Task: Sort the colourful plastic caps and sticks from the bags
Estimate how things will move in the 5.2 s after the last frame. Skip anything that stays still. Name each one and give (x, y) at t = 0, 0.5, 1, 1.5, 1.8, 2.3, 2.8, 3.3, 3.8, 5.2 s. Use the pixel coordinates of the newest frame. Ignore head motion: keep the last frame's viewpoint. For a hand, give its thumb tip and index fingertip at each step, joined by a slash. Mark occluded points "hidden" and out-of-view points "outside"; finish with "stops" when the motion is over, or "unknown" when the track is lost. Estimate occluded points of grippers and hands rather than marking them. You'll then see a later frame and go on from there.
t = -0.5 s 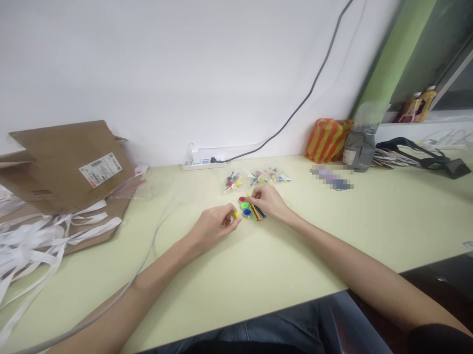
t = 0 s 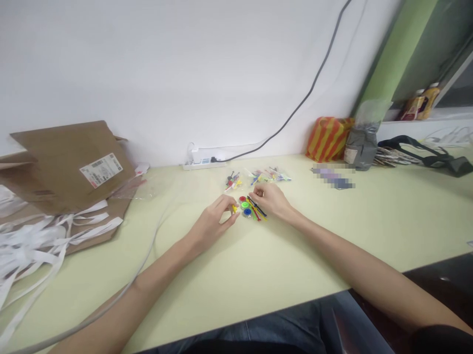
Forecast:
yellow plastic cap: (235, 208) (234, 208) (235, 207) (243, 192) (276, 204) (262, 209) stops
left hand: (237, 213)/(240, 209) (238, 214)/(240, 206) (239, 213)/(241, 206) (237, 216)/(237, 192) (218, 207)/(224, 196) (211, 214)/(226, 207) (209, 222)/(228, 217) (193, 199)/(200, 189) (198, 201)/(200, 194) (237, 225)/(237, 202)
right hand: (252, 194)/(258, 200) (235, 211)/(236, 212) (235, 208)/(237, 208) (244, 192)/(246, 193) (284, 203)/(281, 205) (267, 208)/(267, 207) (276, 217)/(277, 216) (268, 217)/(275, 218) (266, 184)/(269, 189) (247, 187)/(241, 179)

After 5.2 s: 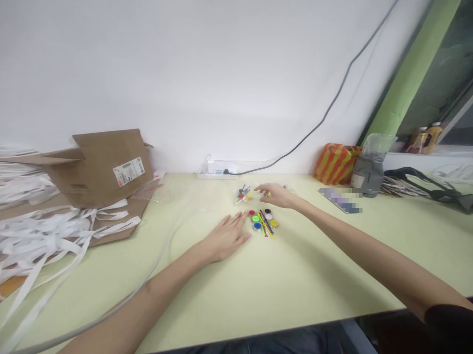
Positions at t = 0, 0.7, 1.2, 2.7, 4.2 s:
clear plastic bag: (245, 194) (256, 187) (261, 199) (277, 182) hidden
green stick with cap: hidden hidden (252, 199) (175, 238) (175, 238)
black stick with cap: hidden hidden (247, 203) (179, 226) (179, 226)
left hand: (252, 235)/(252, 213) (249, 230)/(246, 207) (221, 198)/(232, 201) (218, 201)/(220, 195) (236, 221)/(243, 221)
right hand: (261, 200)/(255, 192) (263, 198)/(262, 189) (263, 199)/(262, 197) (294, 180)/(299, 166) (246, 223)/(237, 223)

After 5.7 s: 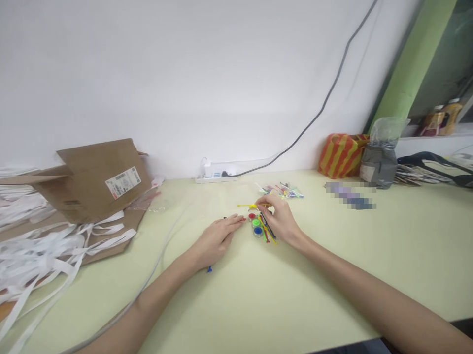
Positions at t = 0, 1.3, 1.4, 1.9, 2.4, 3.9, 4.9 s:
yellow plastic cap: (252, 206) (231, 210) (230, 213) (234, 223) (235, 223) (231, 227) (236, 229)
yellow plastic stick: (246, 206) (228, 206) (228, 209) (237, 219) (243, 227) (256, 185) hidden
blue stick with cap: (209, 268) (153, 261) stops
left hand: (234, 233)/(250, 223) (240, 213)/(237, 210) (238, 218)/(235, 211) (239, 228)/(235, 232) (238, 226)/(239, 227) (232, 231)/(236, 228) (234, 233)/(236, 232)
right hand: (260, 206)/(257, 208) (239, 218)/(233, 215) (240, 222)/(230, 215) (237, 225)/(242, 230) (238, 220)/(246, 227) (270, 191)/(267, 192) (272, 193)/(272, 196)

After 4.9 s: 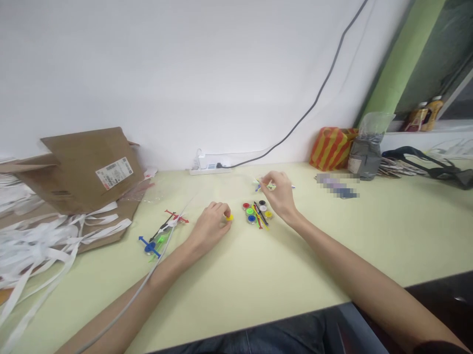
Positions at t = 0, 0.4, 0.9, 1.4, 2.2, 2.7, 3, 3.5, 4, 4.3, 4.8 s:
yellow plastic cap: (230, 217) (240, 209) stops
left hand: (228, 220)/(229, 219) (235, 216)/(237, 216) (230, 219)/(243, 209) (228, 207)/(229, 193) (229, 213)/(227, 205) (223, 218)/(227, 223) (227, 219)/(230, 223) (237, 226)/(238, 217) (232, 221)/(234, 217) (234, 221)/(237, 214) unknown
right hand: (264, 183)/(265, 185) (256, 188)/(255, 191) (257, 191)/(255, 193) (250, 196)/(249, 200) (264, 189)/(255, 184) (252, 201)/(245, 204) (252, 200)/(246, 204) (252, 201)/(247, 205) (253, 201)/(247, 206) (253, 201)/(248, 206) (190, 214)/(190, 216)

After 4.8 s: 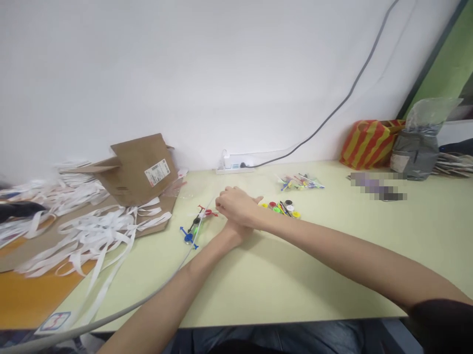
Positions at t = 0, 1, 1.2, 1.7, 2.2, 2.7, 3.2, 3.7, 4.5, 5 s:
red plastic stick: (208, 210) (230, 185) (236, 179) (259, 197) (267, 213) (266, 203) (281, 205) (260, 223) (264, 221) (264, 219)
red plastic cap: (209, 212) (236, 184) (242, 178) (263, 201) (264, 209) (264, 204) (254, 204) (246, 206) (274, 203) hidden
right hand: (222, 209)/(221, 210) (225, 195)/(220, 198) (246, 179)/(237, 182) (268, 203)/(261, 203) (264, 208)/(261, 201) (265, 206)/(267, 205) (274, 193)/(282, 203) (258, 210)/(262, 217) (273, 200)/(271, 203) (271, 213)/(269, 218)

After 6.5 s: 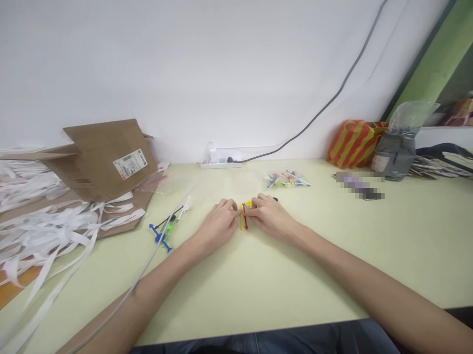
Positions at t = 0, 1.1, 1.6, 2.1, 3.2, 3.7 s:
white stick with cap: (186, 207) (186, 207) (188, 206) (192, 204) (252, 213) (250, 207)
left hand: (232, 219)/(245, 220) (239, 219)/(245, 218) (238, 218)/(247, 203) (240, 215)/(244, 202) (253, 219)/(246, 223) (251, 215)/(249, 211)
right hand: (251, 215)/(245, 219) (251, 204)/(239, 202) (186, 205)/(186, 208) (202, 197)/(197, 204) (249, 212)/(254, 213) (251, 210)/(255, 213)

